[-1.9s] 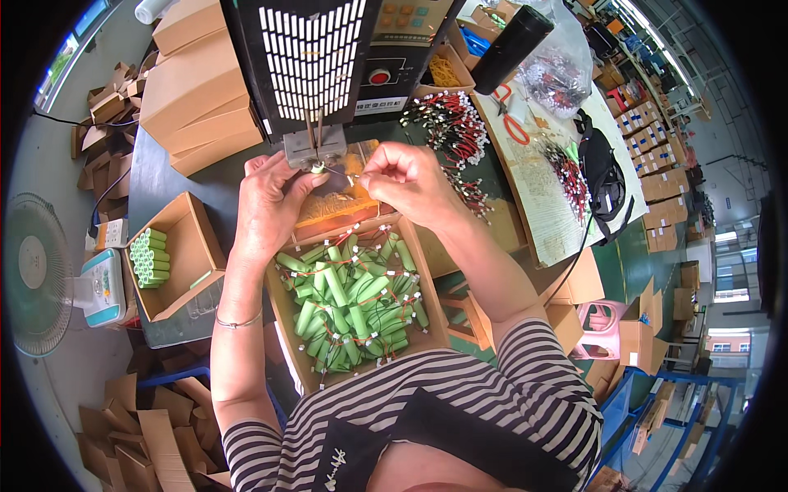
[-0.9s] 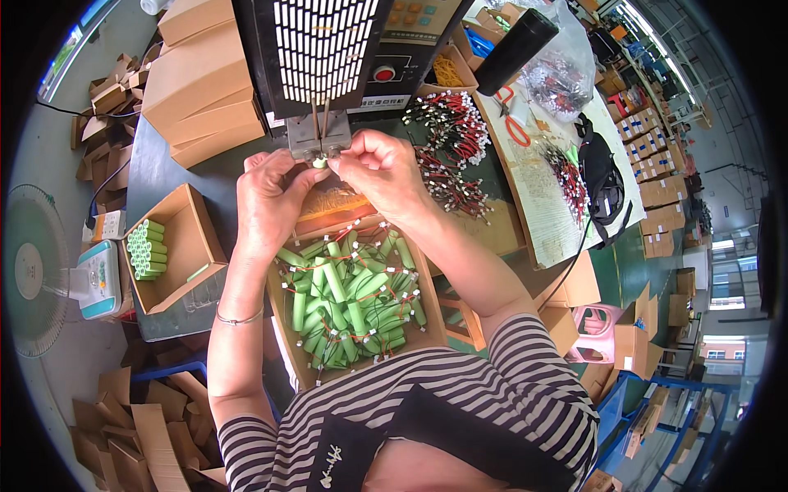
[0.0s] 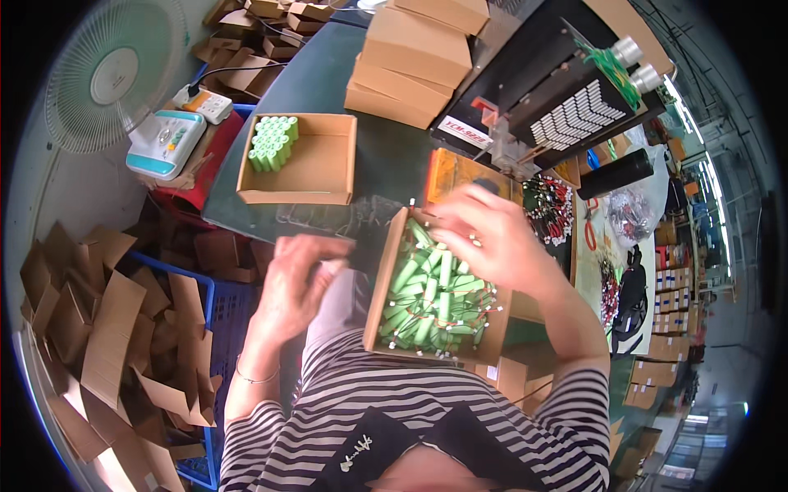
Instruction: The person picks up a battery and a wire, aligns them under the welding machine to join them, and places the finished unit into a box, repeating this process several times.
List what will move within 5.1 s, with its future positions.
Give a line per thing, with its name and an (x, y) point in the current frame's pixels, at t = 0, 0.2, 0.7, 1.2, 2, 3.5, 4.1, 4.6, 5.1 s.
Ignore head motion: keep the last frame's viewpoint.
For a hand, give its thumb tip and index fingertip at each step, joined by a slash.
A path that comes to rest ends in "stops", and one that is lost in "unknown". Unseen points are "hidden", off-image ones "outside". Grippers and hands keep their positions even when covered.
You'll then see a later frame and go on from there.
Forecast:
bunch of green batteries: hidden hidden hidden hidden (223, 229) (288, 181) (245, 196) (262, 229) (269, 220)
left hand: (341, 263)/(344, 248) (270, 227)/(274, 201) (260, 187)/(269, 170) (264, 195)/(272, 186) (225, 211)/(236, 211) (285, 187)/(286, 165) (275, 181)/(274, 174) (253, 212)/(265, 204) (267, 208)/(276, 196)
right hand: (443, 230)/(439, 215) (306, 179)/(306, 158) (285, 163)/(285, 149) (278, 174)/(274, 156) (267, 215)/(259, 198) (294, 155)/(286, 135) (292, 153)/(289, 140) (284, 183)/(275, 167) (294, 146)/(296, 142)

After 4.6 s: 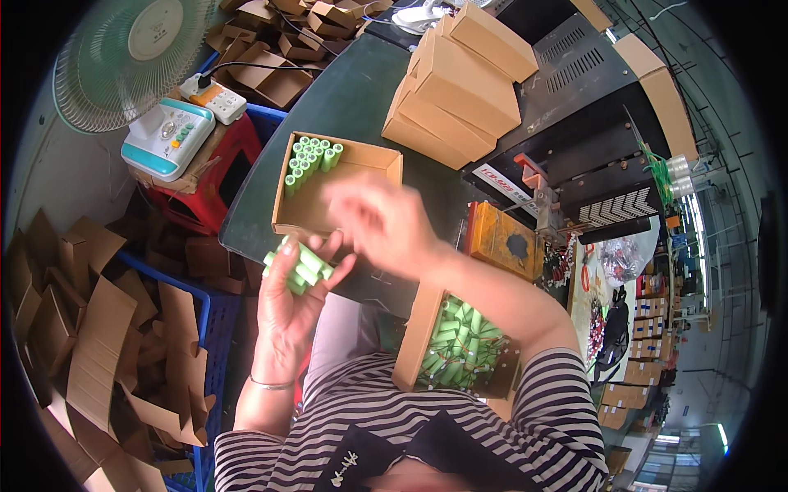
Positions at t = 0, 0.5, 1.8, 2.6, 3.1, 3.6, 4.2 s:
bunch of green batteries: (299, 266) (306, 256) (488, 222) (489, 230) (495, 222) stops
red and black connector wire: hidden hidden (537, 314) (548, 279) (526, 251) stops
left hand: (291, 247)/(302, 238) (307, 243)/(312, 228) (499, 239)/(495, 222) (497, 246)/(496, 227) (506, 237)/(505, 216) stops
right hand: (335, 222)/(328, 204) (332, 172)/(334, 168) (541, 320)/(542, 320) (553, 287)/(553, 286) (527, 260)/(531, 263) stops

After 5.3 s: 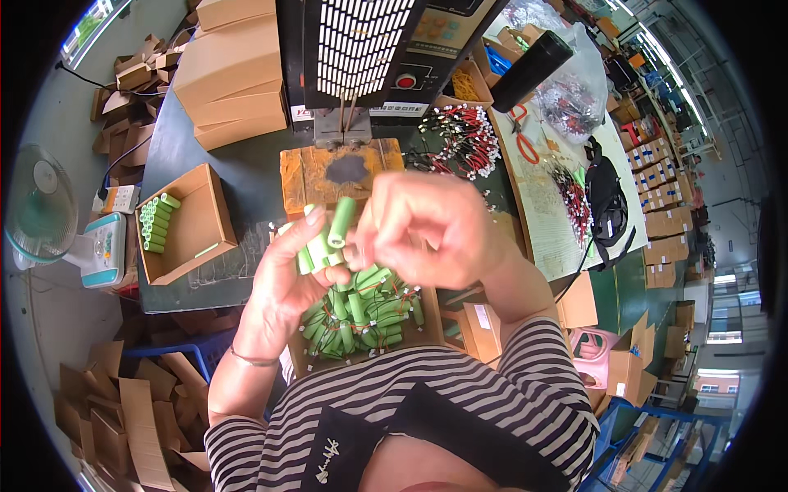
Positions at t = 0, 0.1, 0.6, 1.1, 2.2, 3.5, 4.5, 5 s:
bunch of green batteries: (320, 241) (317, 241) (299, 168) (311, 168) (299, 181) (315, 162) (313, 164) (303, 228)
red and black connector wire: (352, 258) (360, 282) (349, 160) (356, 154) hidden hidden hidden hidden
red and black connector wire: hidden hidden hidden hidden (482, 221) (374, 174) (374, 171) (357, 262)
left hand: (312, 215)/(335, 221) (319, 217)/(335, 215) (328, 177)/(309, 160) (336, 177)/(314, 158) (334, 186)/(317, 168) (345, 167)/(330, 149) (338, 176)/(312, 155) (311, 204)/(321, 203)
right hand: (383, 252)/(402, 250) (385, 268)/(405, 267) (355, 165)/(360, 167) (352, 159)/(361, 163) (496, 225)/(496, 220) (382, 184)/(392, 187) (386, 187)/(395, 191) (383, 257)/(396, 251)

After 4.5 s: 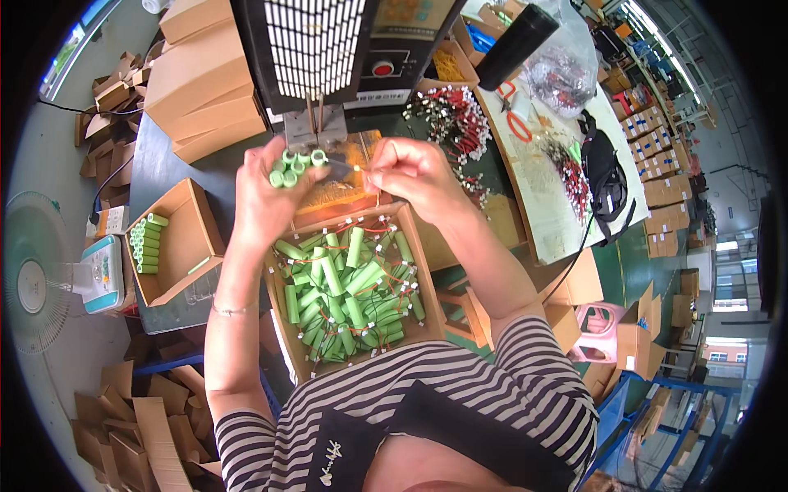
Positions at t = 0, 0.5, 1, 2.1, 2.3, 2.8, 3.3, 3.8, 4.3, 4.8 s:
bunch of green batteries: (294, 167) (288, 238) (291, 174) (281, 200) (281, 192) (292, 186) (294, 168) (290, 183) (278, 233) (292, 180)
red and black connector wire: (357, 169) (344, 271) (331, 158) hidden hidden hidden hidden hidden hidden hidden
red and black connector wire: hidden hidden hidden (472, 209) (485, 215) (412, 178) (360, 161) (356, 166) (334, 235) (334, 173)
left hand: (321, 177)/(292, 158) (292, 213)/(303, 210) (320, 178)/(294, 163) (318, 203)/(310, 186) (316, 197)/(308, 179) (317, 192)/(303, 173) (321, 172)/(300, 164) (317, 187)/(303, 168) (289, 212)/(284, 211) (318, 179)/(297, 170)
right hand: (371, 185)/(381, 188) (370, 263)/(383, 256) (336, 160)/(344, 169) (481, 215)/(483, 212) (495, 219)/(498, 218) (427, 180)/(425, 176) (370, 166)/(374, 161) (365, 171)/(372, 165) (355, 232)/(358, 223) (347, 170)/(354, 176)

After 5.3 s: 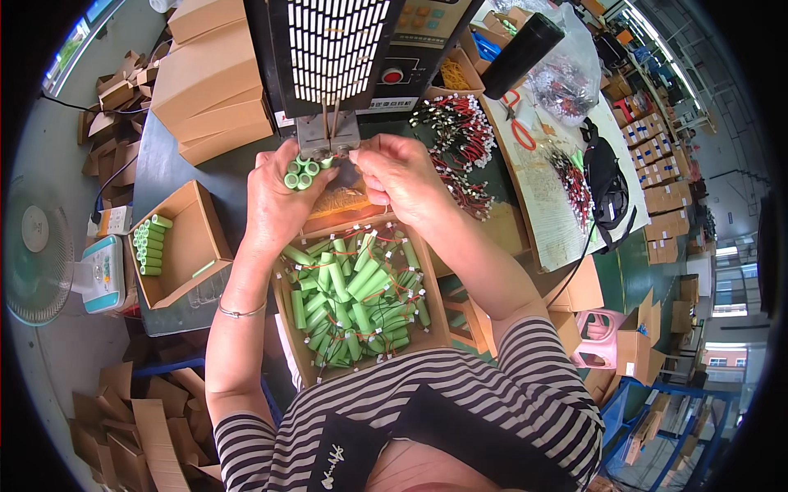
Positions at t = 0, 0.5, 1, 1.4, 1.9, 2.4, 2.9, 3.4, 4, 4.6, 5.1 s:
bunch of green batteries: (304, 171) (305, 175) (295, 201) (286, 198) (285, 177) (284, 187) (287, 183) (296, 189) (301, 174) (300, 175) (280, 216)
red and black connector wire: hidden hidden hidden hidden hidden (487, 188) (503, 185) (380, 190) (368, 176) (359, 176) (360, 197)
left hand: (330, 174)/(309, 158) (331, 177)/(312, 160) (328, 199)/(324, 181) (313, 197)/(312, 180) (316, 171)/(302, 162) (320, 181)/(304, 167) (316, 178)/(301, 163) (327, 191)/(314, 172) (331, 174)/(316, 166) (329, 175)/(322, 157) (304, 206)/(295, 186)
right hand: (350, 154)/(359, 161) (356, 157)/(361, 164) (490, 182)/(483, 172) (488, 189)/(489, 189) (489, 190)/(487, 181) (498, 188)/(497, 186) (513, 195)/(511, 188) (403, 200)/(416, 196) (374, 181)/(384, 182) (372, 186)/(386, 187) (387, 199)/(392, 195)

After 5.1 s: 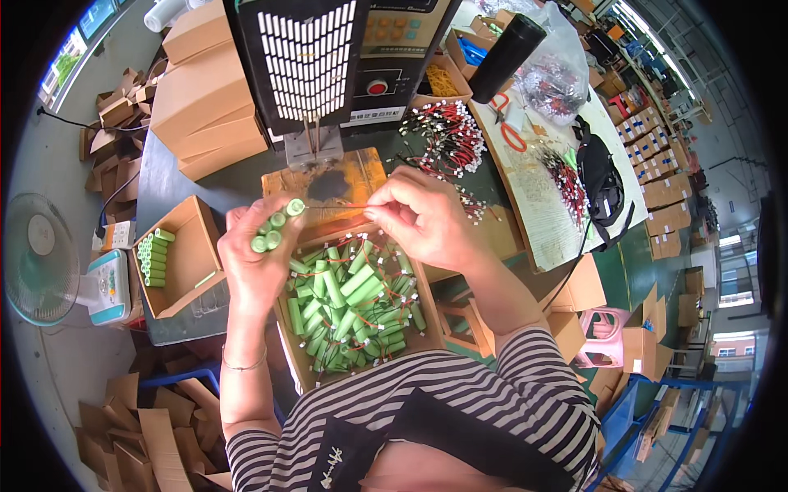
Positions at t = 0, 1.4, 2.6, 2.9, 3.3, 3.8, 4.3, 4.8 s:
bunch of green batteries: (275, 228) (267, 238) (291, 193) (292, 190) (293, 190) (252, 236) (283, 193) (285, 189)
red and black connector wire: hidden hidden (345, 183) (344, 184) (349, 185) (344, 211) (327, 175) (331, 169)
left hand: (297, 218)/(288, 198) (312, 241)/(303, 226) (323, 191)/(306, 183) (324, 188)/(306, 183) (324, 188)/(310, 177) (301, 219)/(297, 210) (317, 193)/(304, 176) (319, 189)/(309, 168)
right hand: (374, 208)/(379, 203) (452, 162)/(442, 159) (355, 190)/(363, 189) (354, 191)/(362, 190) (356, 191)/(363, 189) (355, 215)/(364, 212) (322, 182)/(329, 182) (328, 176)/(335, 178)

